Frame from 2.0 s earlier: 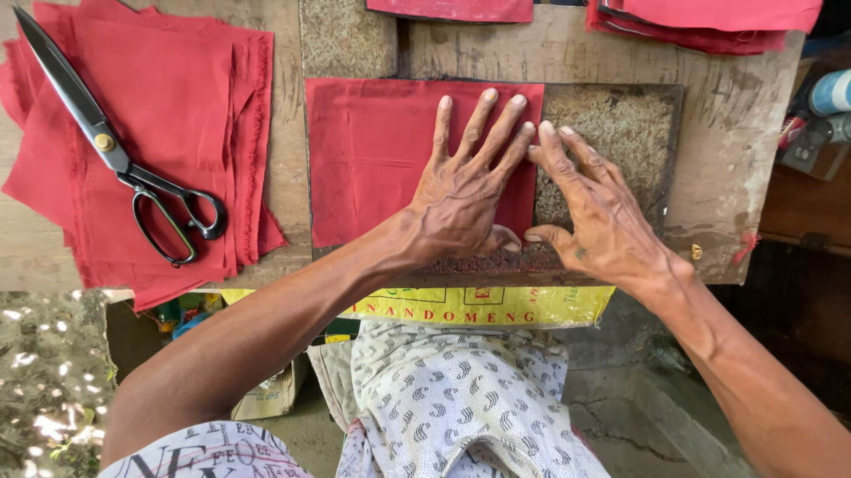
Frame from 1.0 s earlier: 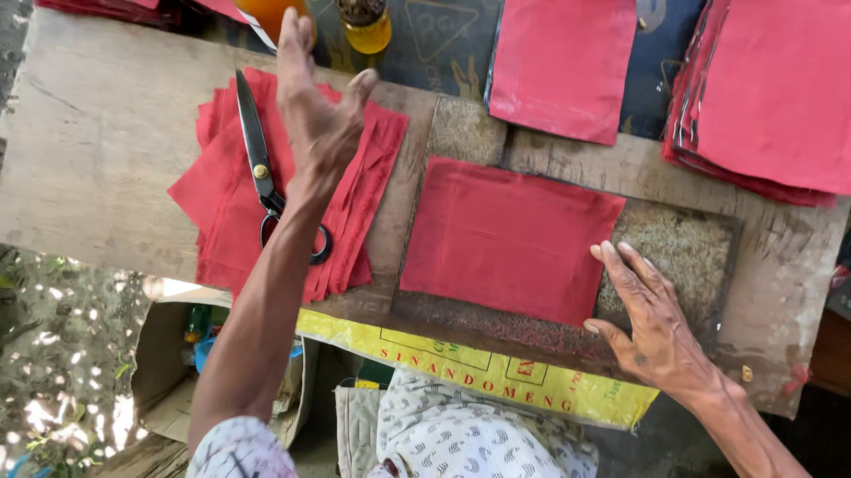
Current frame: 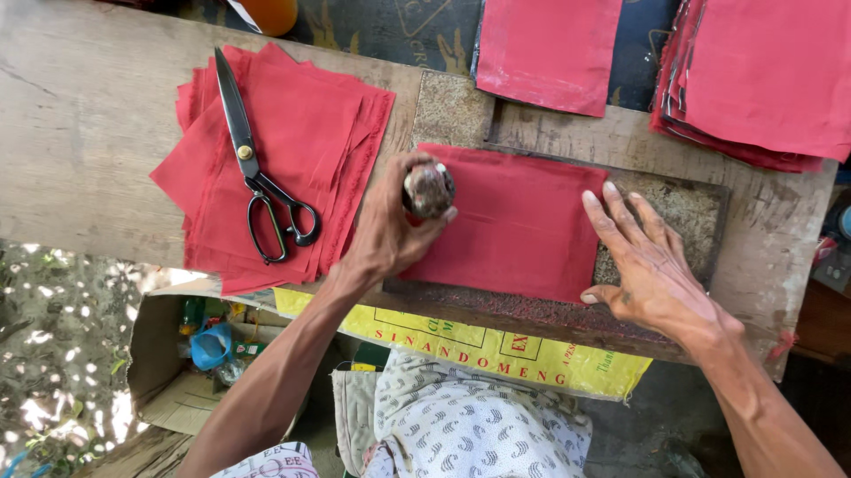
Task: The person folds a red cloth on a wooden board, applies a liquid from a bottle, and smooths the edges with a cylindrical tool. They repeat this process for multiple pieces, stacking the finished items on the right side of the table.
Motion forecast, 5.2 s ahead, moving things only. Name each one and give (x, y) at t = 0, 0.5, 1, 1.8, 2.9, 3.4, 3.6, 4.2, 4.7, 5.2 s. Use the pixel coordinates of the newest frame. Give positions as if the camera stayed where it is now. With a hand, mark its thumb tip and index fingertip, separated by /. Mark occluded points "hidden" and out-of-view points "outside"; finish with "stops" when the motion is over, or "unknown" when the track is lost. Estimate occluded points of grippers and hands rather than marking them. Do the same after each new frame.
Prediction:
small glass bottle of amber liquid with crusted top: (427, 191) (420, 238) (429, 137) (448, 320) (516, 235) (524, 274) (514, 208) (586, 248) (620, 261) (613, 295)
red cloth piece with dark backing: (503, 223) (503, 223) (503, 223) (503, 223) (525, 213) (525, 211) (532, 198) (516, 224) stops
left hand: (451, 212)/(429, 160) (448, 240)/(424, 188) (460, 162)/(424, 108) (474, 302)/(454, 250) (530, 250)/(520, 195) (520, 240)/(505, 192) (532, 230)/(501, 186) (590, 274)/(590, 227) (581, 275)/(590, 199) (553, 273)/(569, 225)
right hand: (586, 301)/(590, 193) (459, 230)/(458, 183) (462, 228)/(461, 180) (483, 223)/(479, 178) (566, 226)/(546, 194) (562, 239)/(544, 202) (576, 235)/(542, 206) (594, 235)/(565, 187) (603, 318)/(634, 228) (583, 314)/(616, 262)

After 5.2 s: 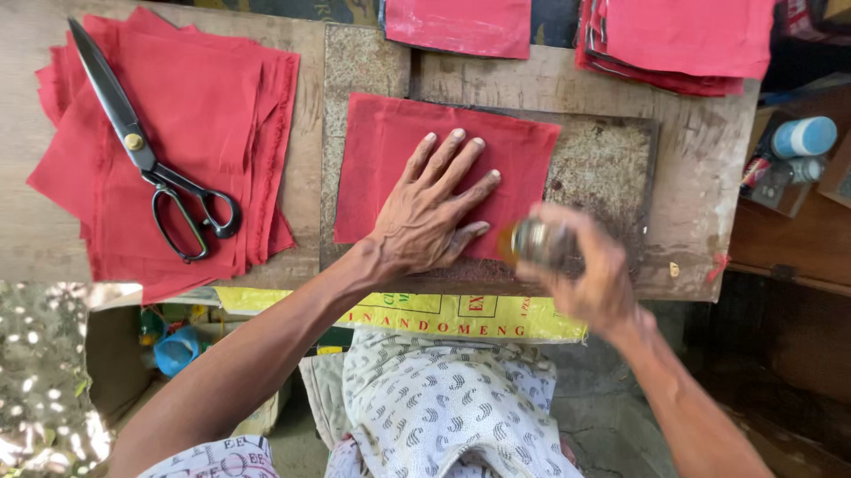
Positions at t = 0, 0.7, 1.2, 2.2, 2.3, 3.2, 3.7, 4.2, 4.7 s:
small glass bottle of amber liquid with crusted top: (536, 243) (553, 153) (560, 151) (549, 116) (552, 114) (470, 105) (427, 105) (406, 95) (384, 99)
left hand: (482, 230)/(492, 177) (504, 226)/(498, 175) (503, 227)/(505, 169) (507, 223)/(504, 185) (503, 221)/(502, 187) (498, 231)/(505, 186) (495, 233)/(504, 188) (493, 235)/(510, 187) (498, 225)/(509, 185)
right hand: (509, 267)/(536, 208) (535, 175)/(579, 129) (532, 159)/(582, 117) (524, 139)/(575, 96) (519, 134)/(569, 90) (459, 135)/(488, 78) (426, 137)/(448, 72) (399, 134)/(411, 63) (391, 139)/(398, 72)

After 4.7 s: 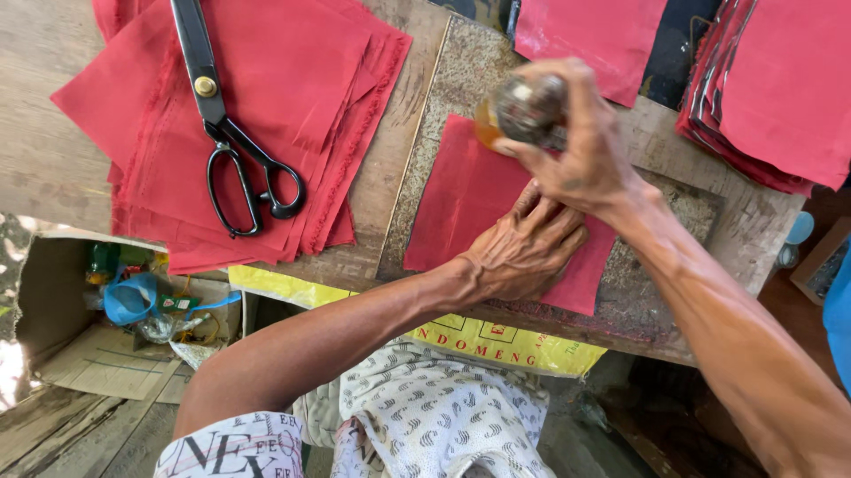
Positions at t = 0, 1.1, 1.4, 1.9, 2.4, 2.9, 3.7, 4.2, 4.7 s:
small glass bottle of amber liquid with crusted top: (519, 112) (465, 132) (422, 51) (424, 68) (424, 68) (424, 68) (424, 68) outside outside
red cloth piece with dark backing: (516, 215) (516, 215) (516, 215) (516, 215) (578, 238) outside stops
red rectangular cloth piece: (589, 40) (589, 40) (589, 40) (589, 40) outside outside (538, 206) (526, 218) (555, 207)
left hand: (554, 258)/(580, 224) (555, 257)/(573, 233) (543, 271)/(573, 236) (604, 132)/(595, 117) (549, 3)/outside outside (442, 113)/(442, 6) outside (585, 330)/(602, 191)
right hand: (498, 151)/(538, 87) (436, 149)/(474, 81) (403, 94)/outside (589, 184)/(613, 103) (641, 225)/(661, 199) (838, 180)/outside (620, 201)/(639, 173) (602, 258)/(609, 254) (630, 242)/(662, 170)

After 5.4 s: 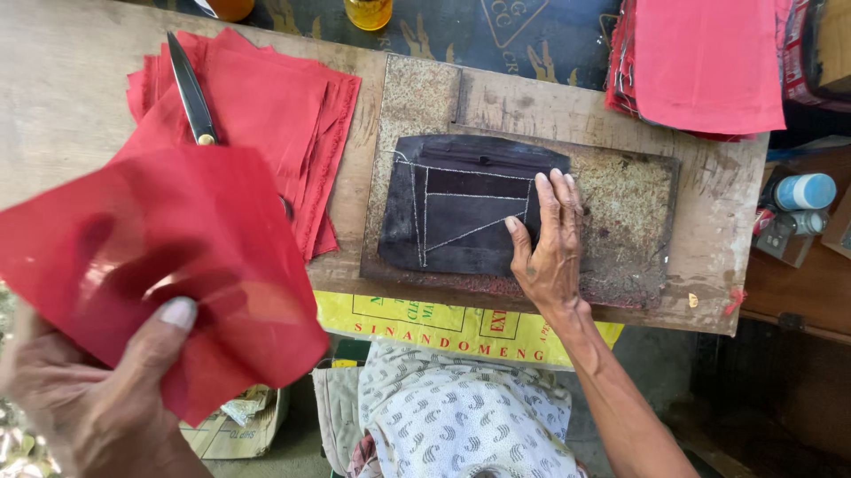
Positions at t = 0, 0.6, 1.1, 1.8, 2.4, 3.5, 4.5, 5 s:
red rectangular cloth piece: (166, 266) (445, 358) (468, 254) (467, 220) (468, 203) stops
black stitched zipper panel: (472, 206) (474, 156) (474, 156) (474, 156) (474, 156) hidden hidden hidden
left hand: (180, 301)/(107, 238) (420, 365)/(443, 301) (404, 207)/(385, 168) (396, 149)/(383, 121) (398, 130)/(382, 111) (400, 134)/(384, 109) (402, 132)/(388, 115) (403, 133)/(389, 120)
right hand: (514, 219)/(547, 177) (579, 361)/(518, 263) (539, 223)/(558, 176) (560, 173)/(581, 139) (557, 156)/(578, 126) (555, 157)/(574, 117) (557, 159)/(578, 134) (558, 159)/(578, 138)

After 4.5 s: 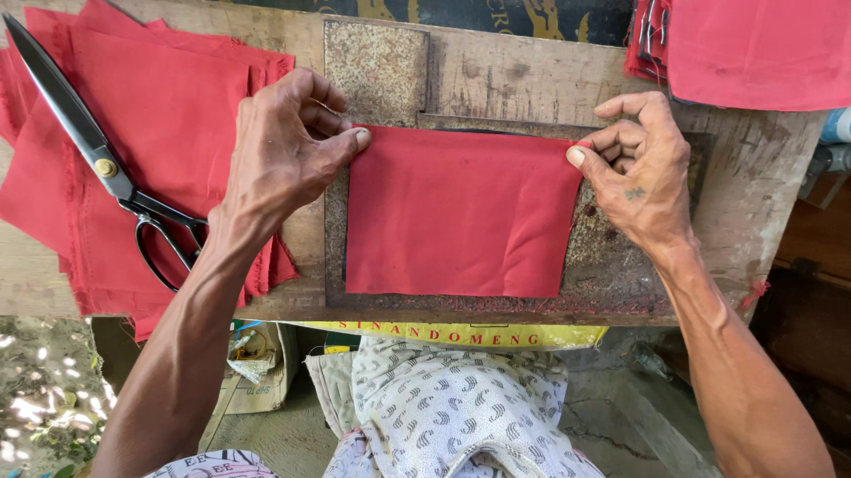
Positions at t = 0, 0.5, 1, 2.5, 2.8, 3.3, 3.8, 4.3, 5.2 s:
left hand: (360, 133)/(338, 107) (362, 133)/(341, 114) (365, 131)/(340, 111) (396, 204)/(411, 153) (411, 211)/(427, 158) (445, 230)/(461, 162) (434, 215)/(415, 154) (409, 221)/(390, 153) (450, 334)/(452, 285)
right hand: (574, 149)/(605, 114) (574, 149)/(604, 123) (568, 150)/(598, 115) (551, 200)/(527, 146) (522, 208)/(500, 145) (510, 215)/(478, 146) (542, 222)/(511, 155) (582, 230)/(562, 161) (492, 324)/(495, 280)

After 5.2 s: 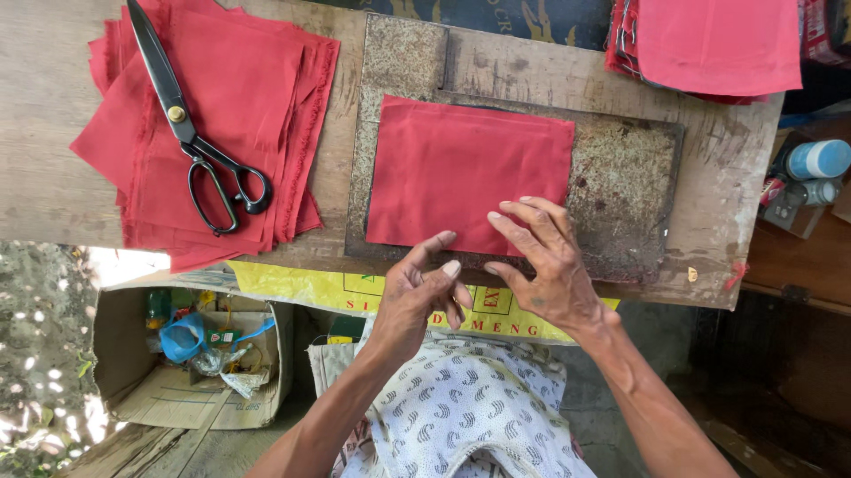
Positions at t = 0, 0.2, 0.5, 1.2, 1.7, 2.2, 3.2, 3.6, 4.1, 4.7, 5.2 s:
left hand: (451, 264)/(455, 237) (445, 270)/(457, 254) (454, 278)/(468, 263) (466, 247)/(472, 262) (459, 242)/(468, 269) (460, 241)/(471, 267) (392, 229)/(394, 234) (391, 212)/(385, 227) (404, 201)/(396, 195) (402, 219)/(394, 232) (398, 215)/(396, 229)
right hand: (489, 268)/(493, 217) (490, 260)/(491, 213) (493, 242)/(487, 212) (512, 112)/(507, 102) (475, 121)/(473, 109) (454, 161)/(474, 110) (448, 248)/(460, 126) (449, 244)/(454, 131) (455, 144)/(442, 110) (412, 182)/(431, 122) (409, 182)/(394, 125)

